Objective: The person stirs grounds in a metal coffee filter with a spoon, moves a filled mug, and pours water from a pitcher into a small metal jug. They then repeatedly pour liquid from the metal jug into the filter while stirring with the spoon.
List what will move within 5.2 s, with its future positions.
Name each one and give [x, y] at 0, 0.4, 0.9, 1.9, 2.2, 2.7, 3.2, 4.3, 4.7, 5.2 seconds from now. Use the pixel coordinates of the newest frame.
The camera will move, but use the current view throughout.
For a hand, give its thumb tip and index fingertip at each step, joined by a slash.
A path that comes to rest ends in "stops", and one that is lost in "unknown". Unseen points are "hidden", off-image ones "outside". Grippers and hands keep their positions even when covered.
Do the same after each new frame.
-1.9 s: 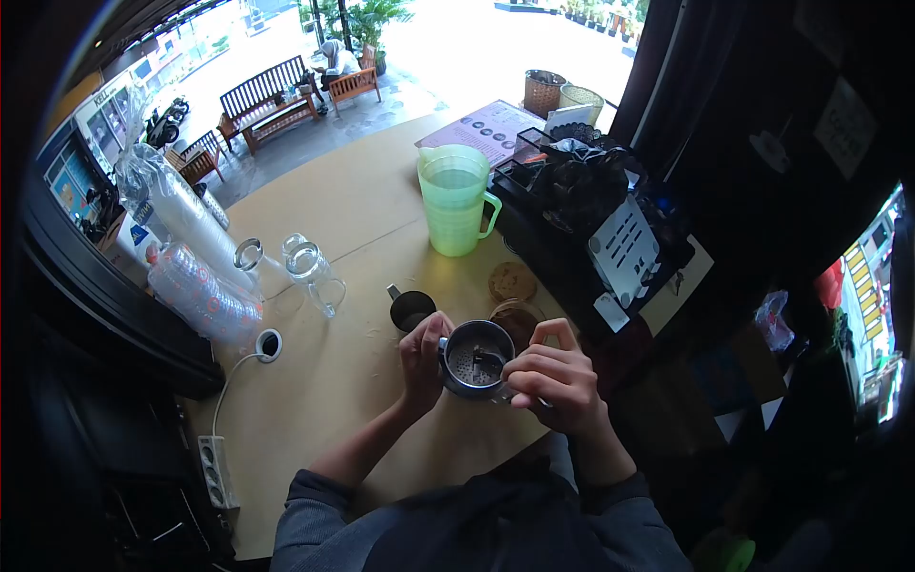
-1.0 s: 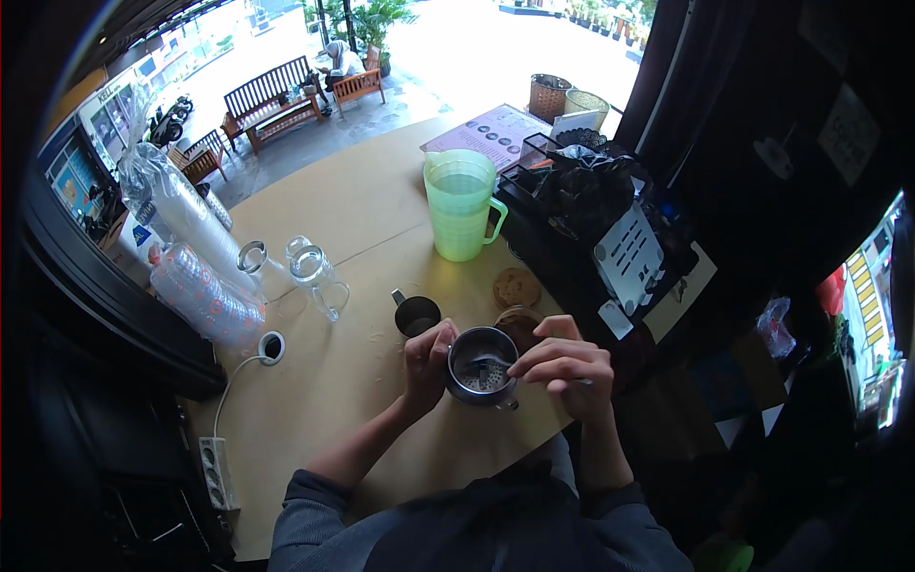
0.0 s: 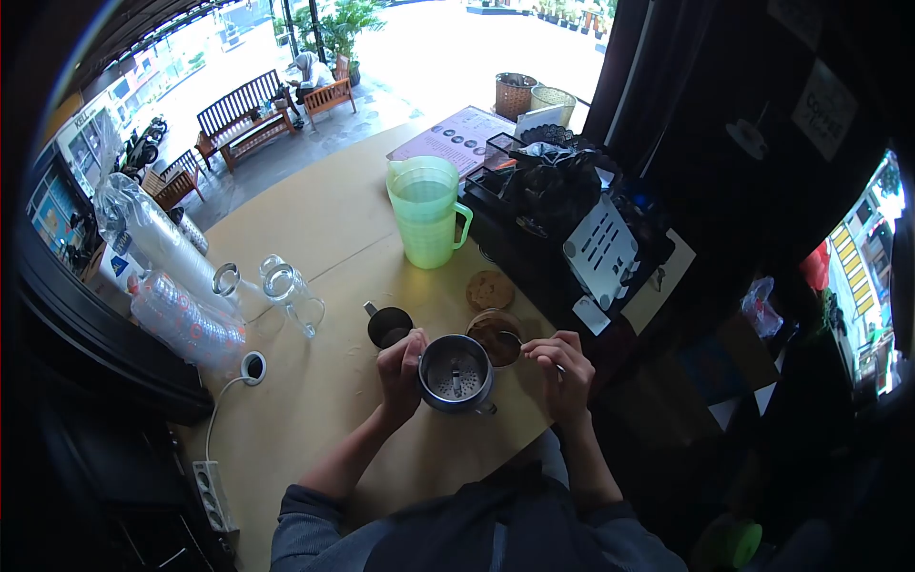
metal spoon: [530, 353] [529, 352] [531, 350] [529, 346] [547, 339] [494, 372] [483, 369] [496, 374] [511, 368] [508, 368]
small metal jug: [389, 327] [389, 327] [389, 327] [389, 327] [389, 327] [389, 327] [391, 331] [417, 325] [424, 330] [427, 331]
left hand: [414, 337]/[417, 364] [413, 336]/[416, 363] [412, 337]/[414, 364] [413, 337]/[418, 362] [413, 337]/[417, 362] [400, 347]/[404, 338] [355, 316]/[381, 306] [386, 293]/[407, 281] [402, 302]/[417, 287] [408, 308]/[417, 272]
right hand: [533, 352]/[535, 355] [531, 350]/[532, 355] [539, 342]/[536, 349] [544, 334]/[535, 343] [596, 328]/[570, 338] [523, 397]/[513, 383] [500, 406]/[496, 386] [514, 391]/[510, 384] [542, 378]/[529, 372] [554, 363]/[536, 363]

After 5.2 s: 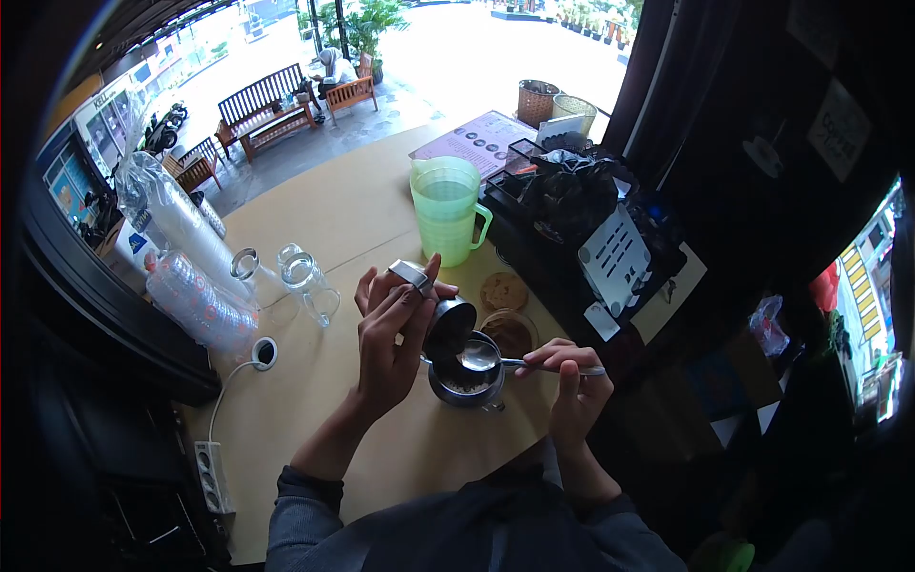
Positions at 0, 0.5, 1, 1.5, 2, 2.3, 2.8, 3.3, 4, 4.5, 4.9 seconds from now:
metal spoon: [520, 363] [516, 368] [502, 365] [494, 367] [489, 359] [487, 363] [488, 358] [491, 348] [500, 359] [474, 379] [492, 375]
small metal jug: [445, 323] [445, 321] [430, 318] [404, 309] [419, 321] [428, 325] [432, 328] [439, 325] [441, 321] stops
left hand: [429, 299]/[440, 265] [425, 294]/[434, 263] [393, 282]/[409, 258] [368, 279]/[384, 263] [390, 287]/[401, 265] [413, 298]/[421, 285] [425, 307]/[427, 283] [438, 307]/[432, 269] [442, 304]/[442, 272] [445, 303]/[446, 279] [445, 303]/[442, 270]
right hand: [565, 361]/[548, 361] [544, 371]/[534, 370] [510, 387]/[517, 375] [522, 372]/[512, 370] [511, 361]/[508, 362] [509, 372]/[500, 372] [520, 357]/[505, 362] [528, 346]/[507, 351] [528, 349]/[508, 351] [465, 422]/[485, 394] [502, 412]/[499, 387]

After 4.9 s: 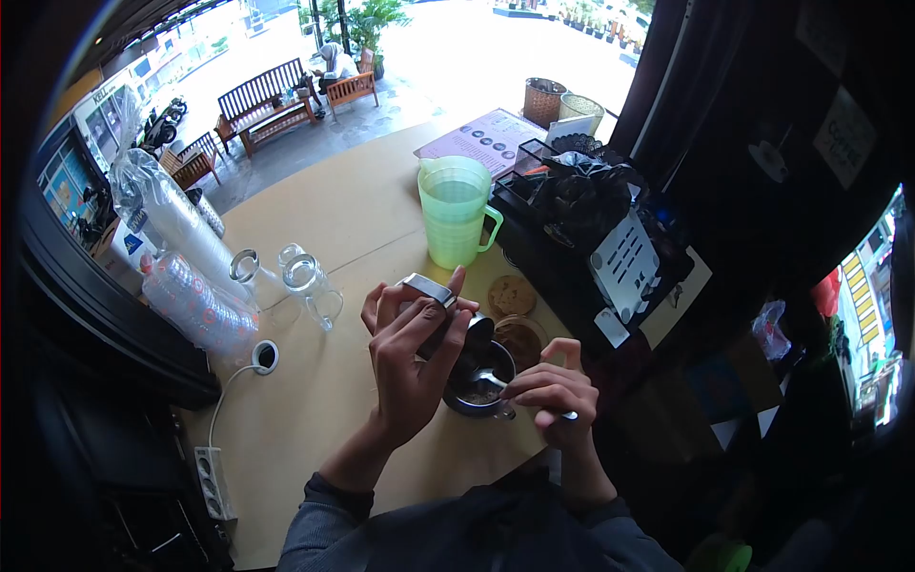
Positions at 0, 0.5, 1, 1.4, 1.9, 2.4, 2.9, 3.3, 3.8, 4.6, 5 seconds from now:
metal spoon: [509, 389] [509, 385] [501, 382] [511, 370] [513, 367] [505, 370] [504, 372] [500, 370] [502, 368] [501, 370] [499, 385]
left hand: [462, 316]/[458, 280] [462, 317]/[458, 276] [462, 314]/[456, 273] [456, 310]/[452, 273] [454, 311]/[449, 272] [461, 315]/[457, 277] [463, 318]/[462, 285] [462, 315]/[461, 277] [464, 315]/[462, 289] [473, 323]/[473, 297] [468, 323]/[464, 284]
right hand: [521, 428]/[515, 401] [525, 418]/[518, 394] [534, 406]/[510, 389] [565, 373]/[529, 374] [568, 377]/[532, 372] [552, 378]/[520, 377] [552, 382]/[520, 380] [549, 375]/[519, 375] [546, 377]/[518, 374] [544, 391]/[519, 381] [496, 428]/[505, 398]

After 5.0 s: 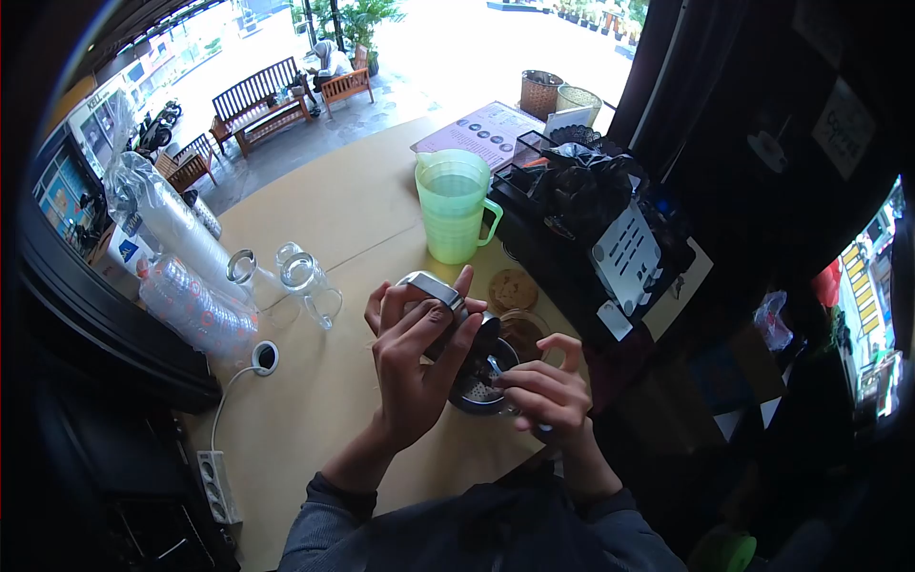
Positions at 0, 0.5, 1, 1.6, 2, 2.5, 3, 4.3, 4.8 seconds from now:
metal spoon: [503, 382] [535, 357] [528, 336] [532, 361] [513, 373] [523, 368] [532, 366] [519, 382] [506, 403]
small metal jug: [457, 320] [471, 330] [477, 333] [474, 327] [472, 323] [467, 322] [458, 319] stops
left hand: [470, 319]/[465, 279] [478, 327]/[483, 285] [492, 339]/[503, 310] [489, 332]/[493, 298] [481, 322]/[478, 283] [477, 320]/[477, 282] [466, 312]/[472, 273] [451, 306]/[457, 272] [451, 305]/[449, 268]
right hand: [501, 426]/[509, 395] [624, 357]/[564, 357] [588, 292]/[549, 339] [599, 347]/[560, 359] [520, 424]/[527, 388] [562, 409]/[539, 376] [581, 409]/[551, 376] [561, 427]/[533, 404] [532, 463]/[522, 433]

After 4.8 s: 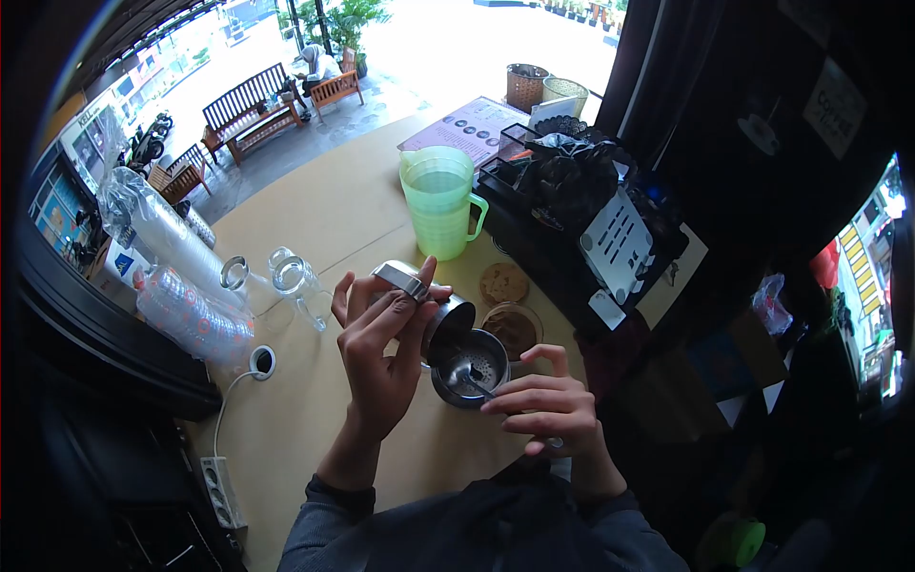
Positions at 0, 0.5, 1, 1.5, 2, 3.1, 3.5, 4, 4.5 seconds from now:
metal spoon: [492, 396] [514, 387] [528, 369] [512, 372] [519, 366] [520, 365] [507, 363] [508, 370] [492, 369]
small metal jug: [437, 317] [438, 313] [440, 313] [422, 317] [428, 320] [445, 325] [445, 329] [396, 309] [398, 335]
left hand: [430, 299]/[428, 263] [436, 303]/[441, 269] [447, 309]/[451, 274] [391, 292]/[399, 273] [415, 293]/[417, 266] [452, 314]/[462, 283] [436, 300]/[444, 278] [364, 273]/[378, 265] [374, 308]/[379, 308]
right hand: [519, 456]/[510, 426] [566, 433]/[534, 411] [582, 365]/[552, 365] [531, 380]/[530, 373] [555, 386]/[540, 369] [577, 375]/[547, 370] [532, 394]/[522, 374] [536, 398]/[518, 376] [515, 388]/[507, 377]

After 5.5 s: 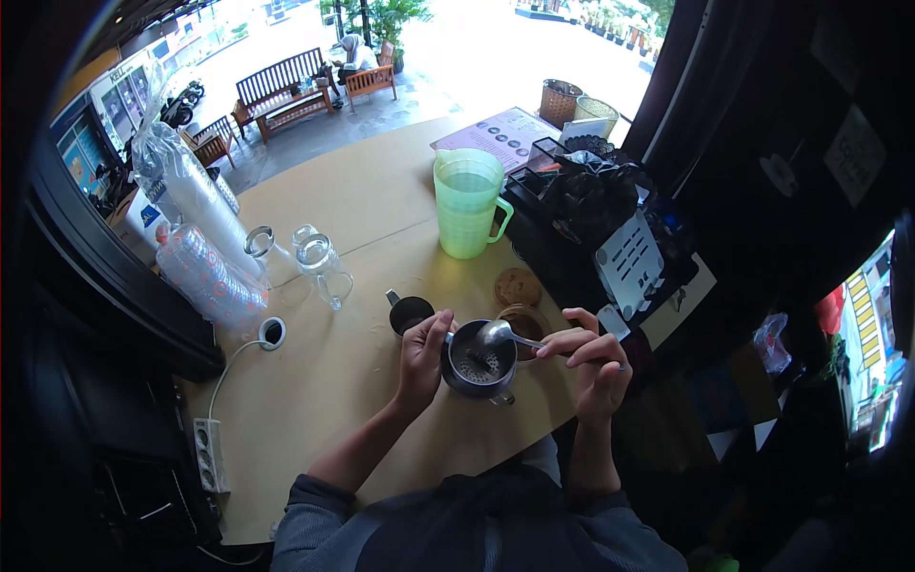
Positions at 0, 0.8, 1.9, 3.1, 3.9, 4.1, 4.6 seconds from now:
metal coffee filter: [479, 357] [483, 356] [476, 354] [408, 312] stops
metal spoon: [532, 343] [530, 358] [541, 347] [509, 319] [441, 296] stops
glass mug: hidden [475, 398] [475, 398] [475, 398] [475, 398] [469, 376] [472, 384]
left hand: [444, 312]/[455, 342] [443, 300]/[462, 326] [435, 302]/[451, 329] [368, 290]/[380, 311] [366, 319]/[366, 312] [374, 336]/[370, 330] [397, 358]/[389, 351]
right hand: [621, 365]/[571, 359] [595, 388]/[554, 376] [614, 392]/[571, 374] [573, 309]/[547, 317] [532, 379]/[536, 362] [501, 391]/[499, 400] [512, 387]/[511, 406]

